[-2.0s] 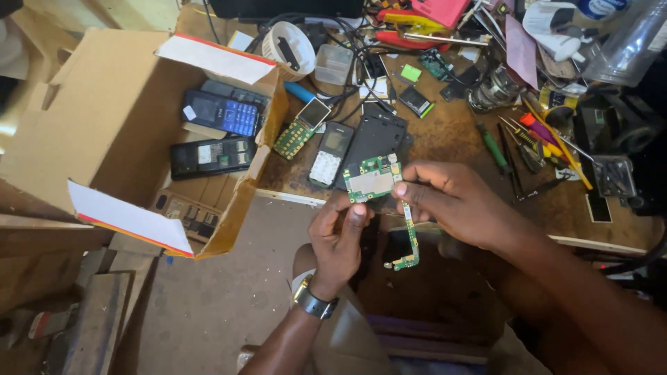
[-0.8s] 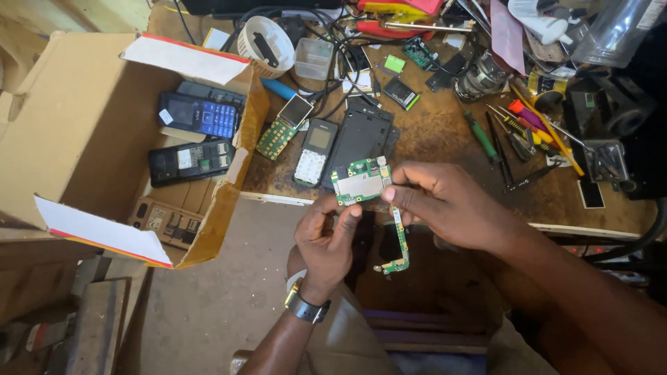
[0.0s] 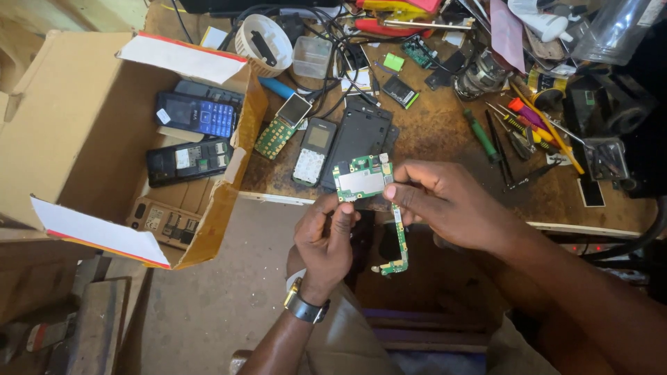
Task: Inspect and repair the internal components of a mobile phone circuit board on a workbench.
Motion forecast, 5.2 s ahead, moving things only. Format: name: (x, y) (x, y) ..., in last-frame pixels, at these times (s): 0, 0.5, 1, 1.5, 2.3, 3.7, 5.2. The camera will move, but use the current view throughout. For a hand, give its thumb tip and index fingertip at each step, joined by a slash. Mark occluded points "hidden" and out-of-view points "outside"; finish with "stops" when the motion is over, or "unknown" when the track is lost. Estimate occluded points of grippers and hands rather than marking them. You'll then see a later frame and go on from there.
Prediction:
green L-shaped phone circuit board: (366, 181) (366, 180) (366, 181) (365, 181) (365, 182) (363, 200) (367, 204)
left hand: (347, 203)/(352, 200) (351, 203)/(349, 200) (347, 203)/(351, 196) (347, 203)/(347, 193) (348, 204)/(348, 194) (358, 231)/(355, 184) (349, 215)/(383, 232)
right hand: (395, 188)/(391, 202) (394, 192)/(392, 204) (396, 194)/(395, 206) (396, 195)/(393, 206) (396, 197)/(394, 208) (371, 226)/(377, 221) (397, 217)/(378, 177)

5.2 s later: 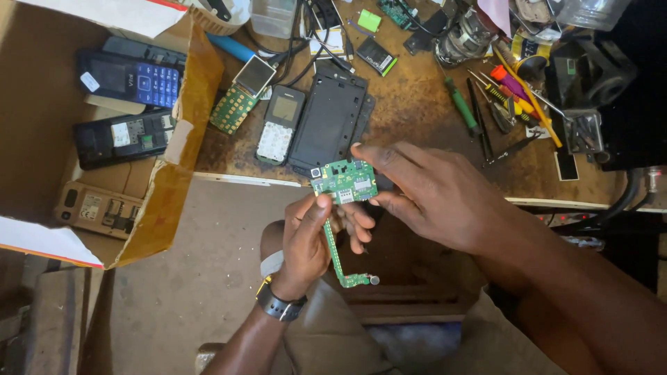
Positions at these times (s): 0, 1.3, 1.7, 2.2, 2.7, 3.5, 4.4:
green L-shaped phone circuit board: (345, 184) (345, 190) (345, 189) (353, 190) (351, 203) stops
left hand: (325, 197)/(363, 215) (326, 207)/(369, 221) (328, 206)/(366, 220) (339, 200)/(365, 218) (355, 218)/(396, 266) (348, 217)/(398, 254) (347, 218)/(371, 204)
right hand: (379, 197)/(357, 153) (378, 201)/(358, 158) (379, 203)/(360, 159) (380, 216)/(362, 161) (358, 201)/(354, 187) (354, 216)/(342, 189) (357, 215)/(345, 189)

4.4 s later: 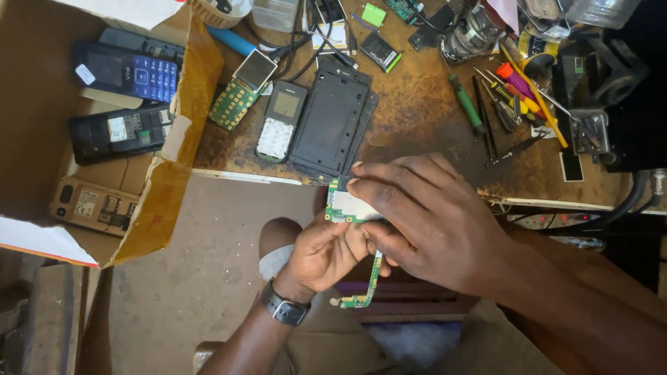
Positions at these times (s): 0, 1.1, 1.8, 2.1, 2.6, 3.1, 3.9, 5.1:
green L-shaped phone circuit board: (351, 205) (359, 203) (359, 203) (360, 202) (363, 202) (365, 203) (371, 202) (383, 196)
left hand: (349, 218)/(375, 205) (325, 202)/(379, 249) (326, 202)/(368, 253) (324, 202)/(369, 250) (324, 202)/(383, 221) (329, 203)/(383, 239) (334, 202)/(385, 243) (356, 218)/(360, 216)
right hand: (361, 217)/(349, 190) (365, 219)/(355, 180) (366, 219)/(355, 180) (366, 226)/(362, 171) (383, 212)/(377, 164) (369, 226)/(366, 165) (377, 222)/(369, 171) (399, 211)/(377, 166)

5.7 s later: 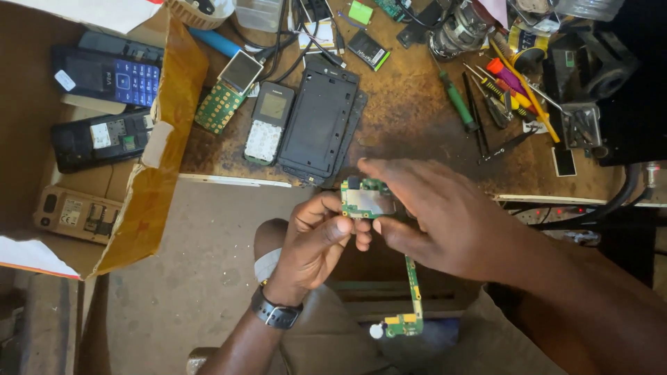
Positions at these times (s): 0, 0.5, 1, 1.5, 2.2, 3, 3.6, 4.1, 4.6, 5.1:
green L-shaped phone circuit board: (370, 202) (359, 220) (352, 223) (352, 231) stops
left hand: (348, 223)/(353, 218) (341, 213)/(343, 192) (332, 208)/(333, 204) (336, 213)/(338, 210) (338, 216)/(336, 213) (340, 214)/(335, 216) stops
right hand: (377, 227)/(362, 166) (376, 233)/(345, 216) (376, 208)/(368, 202) (366, 212)/(365, 198) (368, 205)/(366, 204) (375, 196)/(374, 206) (383, 192)/(376, 209) (382, 194)/(376, 210) (372, 197)/(371, 203) (383, 192)/(376, 209)

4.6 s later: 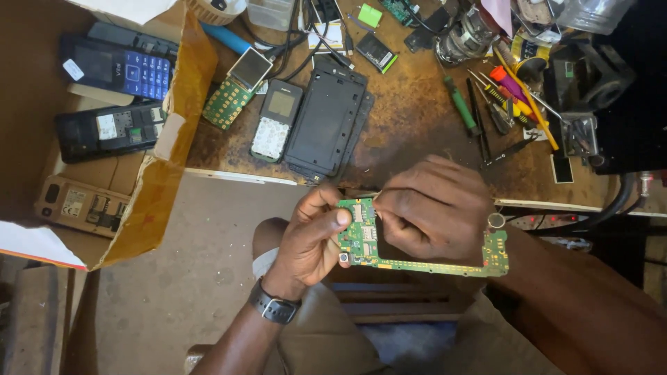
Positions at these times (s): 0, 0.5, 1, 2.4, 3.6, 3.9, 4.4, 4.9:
green L-shaped phone circuit board: (360, 233) (360, 233) (359, 234) (357, 234) (356, 217) (359, 199) (368, 189) (371, 185)
left hand: (346, 215)/(339, 217) (347, 216)/(342, 218) (347, 217)/(342, 219) (345, 215)/(337, 218) (339, 208)/(346, 195) (339, 200)/(347, 164) (352, 211)/(362, 207) (353, 210)/(358, 207)
right hand: (382, 197)/(380, 203) (393, 192)/(384, 209) (384, 204)/(378, 208) (380, 210)/(377, 205) (382, 237)/(370, 224) (377, 224)/(379, 184) (376, 206)/(381, 160) (379, 201)/(385, 157)

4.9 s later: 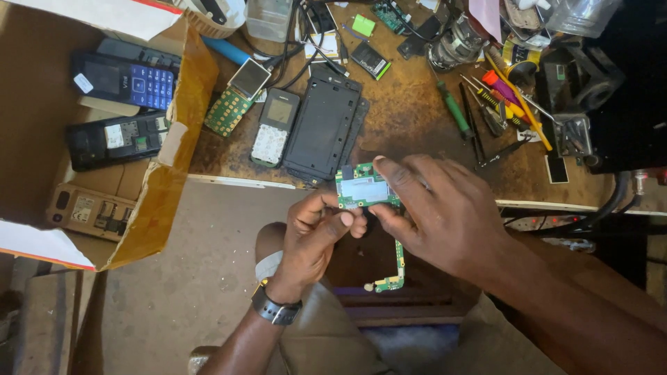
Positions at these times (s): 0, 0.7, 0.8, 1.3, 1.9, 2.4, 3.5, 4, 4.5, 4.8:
green L-shaped phone circuit board: (367, 190) (368, 186) (370, 184) (387, 177) (370, 169) (373, 172) (379, 172) stops
left hand: (350, 214)/(355, 211) (349, 199)/(354, 203) (349, 198)/(356, 198) (368, 185)/(370, 196) (352, 178)/(353, 191) (356, 181)/(357, 192) (358, 186)/(360, 190) stops
right hand: (374, 205)/(379, 163) (376, 204)/(375, 161) (378, 204)/(378, 158) (396, 200)/(394, 148) (383, 192)/(376, 139) (387, 193)/(380, 143) (388, 195)/(385, 144) stops

